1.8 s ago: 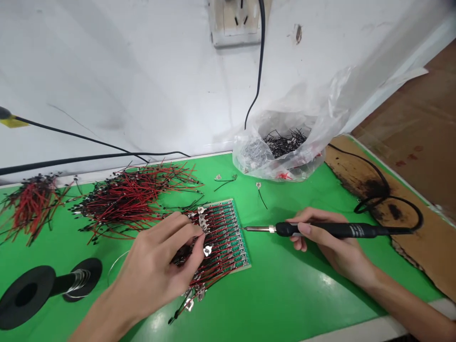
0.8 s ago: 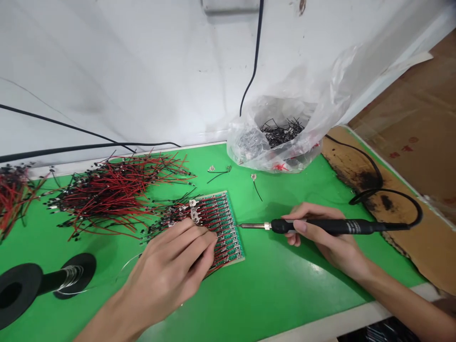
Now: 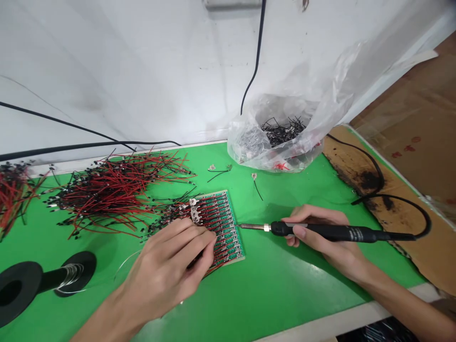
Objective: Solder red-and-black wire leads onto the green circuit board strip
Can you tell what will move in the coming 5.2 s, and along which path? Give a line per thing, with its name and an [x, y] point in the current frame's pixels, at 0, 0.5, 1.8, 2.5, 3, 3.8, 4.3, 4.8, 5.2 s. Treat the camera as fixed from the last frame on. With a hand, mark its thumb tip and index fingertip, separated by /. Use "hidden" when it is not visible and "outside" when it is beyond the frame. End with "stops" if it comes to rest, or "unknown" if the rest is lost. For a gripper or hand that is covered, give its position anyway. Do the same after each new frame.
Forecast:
black soldering iron: [313, 231] [313, 232] [316, 239] [316, 256] [319, 238] [317, 236] [318, 233] [319, 229] [318, 227]
black wire lead with metal terminal: [220, 173] [220, 173] [220, 173] [220, 173] [220, 173] [215, 176] [210, 178] [200, 209] [218, 214]
left hand: [208, 241]/[218, 242] [209, 243]/[220, 242] [208, 255]/[220, 256] [207, 246]/[216, 251] [193, 222]/[199, 221] [227, 172]/[224, 173] [213, 183]/[212, 185] [195, 216]/[198, 209] [196, 228]/[206, 226]
right hand: [290, 229]/[285, 230] [290, 229]/[286, 230] [291, 236]/[290, 235] [296, 248]/[290, 247] [298, 235]/[293, 232] [297, 234]/[290, 233] [297, 231]/[291, 233] [300, 224]/[292, 227] [307, 223]/[296, 225]

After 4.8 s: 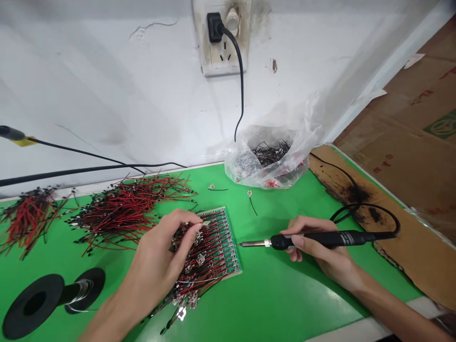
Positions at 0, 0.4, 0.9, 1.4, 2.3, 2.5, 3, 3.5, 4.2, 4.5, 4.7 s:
black soldering iron: [306, 240] [306, 238] [290, 214] [272, 213] [267, 219] [269, 220] [270, 224] [273, 222] [272, 219] stops
black wire lead with metal terminal: [202, 224] [217, 228] [240, 234] [244, 239] [244, 243] [245, 243] [243, 243] [245, 246] [242, 255] stops
left hand: [198, 230]/[200, 224] [198, 242]/[208, 240] [231, 240]/[240, 234] [233, 245]/[244, 241] [238, 251]/[245, 245] [238, 249]/[243, 247] [234, 251]/[241, 251] [233, 258]/[242, 252] [238, 260]/[241, 261] [235, 266]/[249, 261] [230, 266]/[247, 266]
right hand: [290, 236]/[284, 240] [296, 235]/[288, 237] [274, 208]/[269, 199] [262, 221]/[252, 199] [249, 245]/[249, 226] [249, 245]/[250, 227] [246, 243]/[252, 236] [251, 241]/[257, 233] [253, 240]/[256, 229] [254, 236]/[258, 223] [254, 238]/[257, 223]

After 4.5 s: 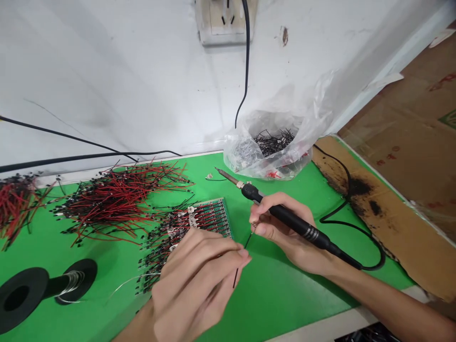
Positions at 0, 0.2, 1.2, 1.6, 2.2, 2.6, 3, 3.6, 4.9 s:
black soldering iron: [275, 210] [275, 210] [282, 198] [282, 197] [280, 198] [306, 241] [305, 254] stops
black wire lead with metal terminal: [243, 251] [244, 250] [204, 215] [202, 217] [204, 222] hidden hidden hidden hidden
left hand: [233, 260]/[249, 256] [228, 260]/[247, 262] [192, 228]/[209, 213] [203, 231]/[208, 215] [207, 234]/[214, 224] [206, 236]/[214, 228] [205, 235]/[215, 227] [211, 240]/[216, 230] [217, 242]/[220, 235]
right hand: [254, 230]/[259, 216] [254, 232]/[258, 216] [274, 191]/[267, 195] [274, 189]/[264, 193] [270, 189]/[264, 194] [301, 235]/[291, 228] [296, 252]/[285, 241] [292, 246]/[283, 241] [290, 248]/[282, 243]

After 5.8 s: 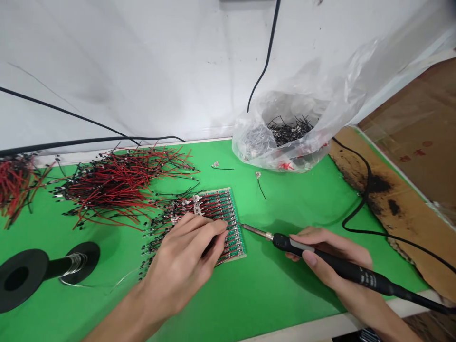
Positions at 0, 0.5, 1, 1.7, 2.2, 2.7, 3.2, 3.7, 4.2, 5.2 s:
black soldering iron: [316, 256] [317, 263] [315, 274] [325, 250] [313, 202] [305, 189] [314, 198] [308, 213] [300, 215] [303, 226]
black wire lead with metal terminal: [222, 168] [222, 168] [222, 168] [222, 168] [222, 168] [222, 168] [222, 168] [216, 169] [225, 170] [234, 178]
left hand: [222, 235]/[229, 231] [222, 234]/[230, 231] [222, 234]/[230, 231] [221, 233]/[230, 229] [204, 235]/[217, 226] [185, 211]/[193, 203] [194, 181]/[200, 172] [210, 164]/[213, 170] [228, 180]/[220, 186] [240, 201]/[239, 203]
right hand: [299, 253]/[292, 244] [298, 257]/[293, 252] [302, 273]/[297, 261] [314, 246]/[306, 240] [299, 196]/[288, 191] [301, 186]/[285, 183] [295, 199]/[286, 194] [294, 215]/[285, 219] [289, 215]/[283, 220] [295, 220]/[288, 228]

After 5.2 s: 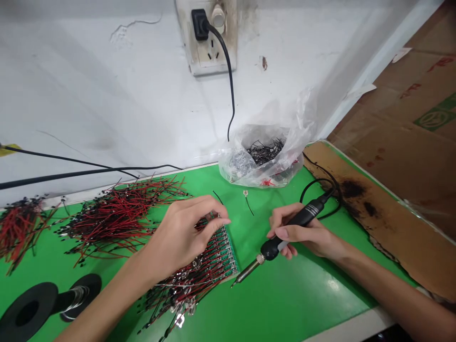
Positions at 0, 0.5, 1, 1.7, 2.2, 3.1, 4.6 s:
black wire lead with metal terminal: [220, 201] [217, 192] [207, 190] [218, 195] [217, 191] [230, 215] [251, 228]
left hand: [227, 221]/[226, 223] [215, 205]/[222, 203] [218, 207]/[216, 206] [215, 207]/[217, 211] [212, 201]/[218, 201] [229, 215]/[229, 217] [243, 233]/[246, 227]
right hand: [275, 233]/[273, 241] [278, 231]/[276, 239] [280, 231]/[281, 239] [279, 231]/[281, 238] [280, 231]/[283, 239] [276, 229]/[272, 233] [272, 234]/[272, 241]

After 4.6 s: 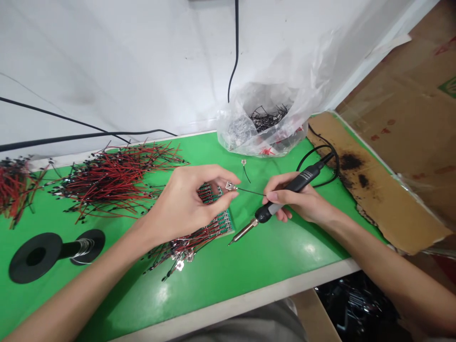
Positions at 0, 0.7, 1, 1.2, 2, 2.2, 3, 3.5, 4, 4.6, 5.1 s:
black soldering iron: [278, 200] [278, 202] [278, 202] [277, 201] [276, 203] [275, 204] [289, 187] [296, 212] [295, 211] [294, 215] [292, 215]
black wire lead with metal terminal: [246, 190] [246, 192] [246, 192] [245, 190] [245, 197] [249, 199] [209, 201] [208, 215] hidden hidden [210, 217]
left hand: [237, 194]/[241, 188] [235, 195]/[241, 195] [233, 193]/[241, 196] [235, 196]/[243, 189] [245, 203]/[250, 200] [244, 202]/[250, 202] [205, 202]/[211, 205] [204, 219]/[208, 221] [195, 206]/[199, 200] [199, 235]/[205, 239] [203, 226]/[209, 221]
right hand: [266, 196]/[265, 204] [266, 197]/[265, 206] [264, 198]/[265, 207] [264, 196]/[264, 204] [263, 199]/[264, 207] [263, 200]/[264, 208] [284, 178]/[277, 181] [286, 209]/[277, 206] [286, 207]/[277, 207] [285, 211]/[277, 208] [282, 214]/[274, 208]

